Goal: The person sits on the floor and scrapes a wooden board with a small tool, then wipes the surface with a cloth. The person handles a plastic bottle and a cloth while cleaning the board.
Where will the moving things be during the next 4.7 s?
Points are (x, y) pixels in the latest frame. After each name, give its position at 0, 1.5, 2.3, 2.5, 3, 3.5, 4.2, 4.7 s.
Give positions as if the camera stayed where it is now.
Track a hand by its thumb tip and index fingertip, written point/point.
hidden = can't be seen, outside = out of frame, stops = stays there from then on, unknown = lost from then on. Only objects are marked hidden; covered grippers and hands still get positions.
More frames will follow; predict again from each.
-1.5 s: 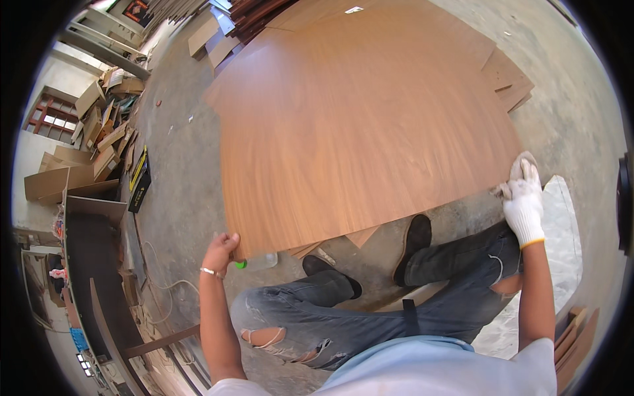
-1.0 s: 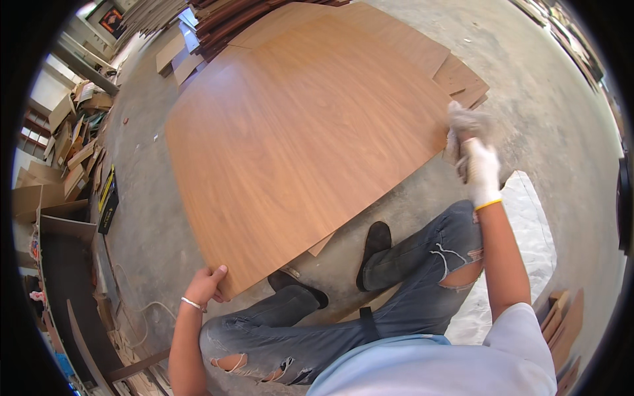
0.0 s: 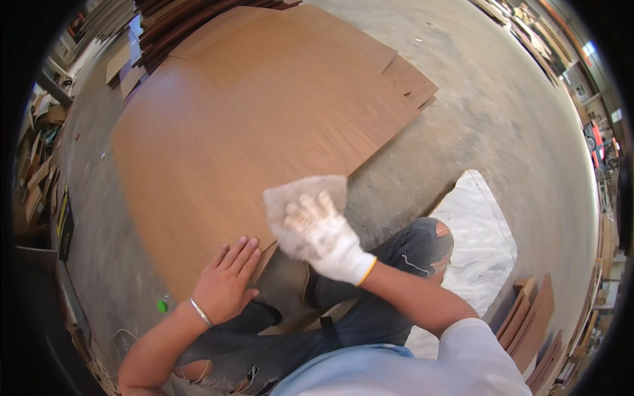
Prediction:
grey-beige cleaning cloth: (300, 210) (325, 195) (413, 122) (403, 125) (417, 112) (410, 114) (375, 143) (378, 137)
left hand: (254, 294)/(261, 251) (240, 285)/(263, 251) (243, 286)/(265, 251) (243, 288)/(264, 253) (245, 286)/(266, 250) (242, 291)/(264, 252) unknown
right hand: (309, 246)/(293, 215) (339, 230)/(316, 205) (411, 145)/(413, 117) (406, 150)/(405, 123) (411, 139)/(422, 112) (407, 136)/(409, 110) (384, 176)/(374, 144) (373, 167)/(381, 132)

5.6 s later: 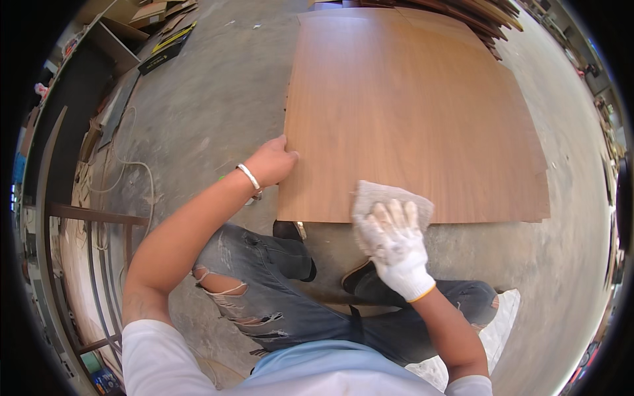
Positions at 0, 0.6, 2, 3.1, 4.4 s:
large brown wooden board: (401, 117) (401, 120) (407, 120) (412, 132) (401, 114)
grey-beige cleaning cloth: (388, 212) (350, 222) (433, 226) (484, 221) (530, 213)
left hand: (297, 151)/(299, 152) (300, 159)/(300, 164) (298, 153)/(302, 170) (382, 258)/(418, 234) (394, 234)/(431, 219)
right hand: (376, 250)/(373, 218) (362, 258)/(345, 231) (453, 254)/(434, 232) (459, 236)/(471, 214) (518, 228)/(529, 210)

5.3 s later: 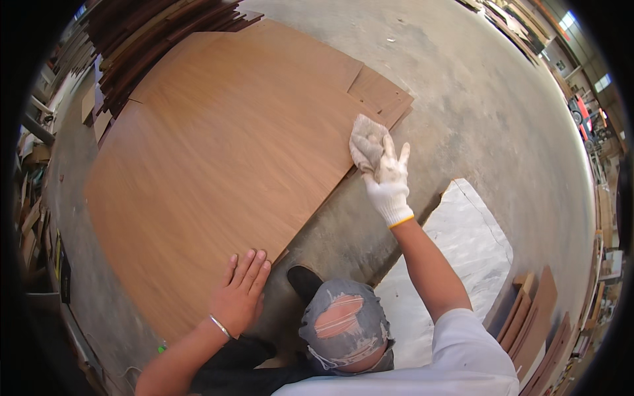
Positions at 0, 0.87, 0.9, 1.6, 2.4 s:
grey-beige cleaning cloth: (369, 143) (356, 122) (335, 135) (145, 169) (258, 171)
left hand: (261, 297)/(269, 262) (268, 284)/(282, 251) (268, 284)/(281, 252) (292, 271)/(296, 245) (284, 271)/(288, 243)
right hand: (369, 167)/(371, 140) (353, 149)/(355, 118) (342, 165)/(336, 134) (152, 195)/(143, 173) (287, 191)/(256, 168)

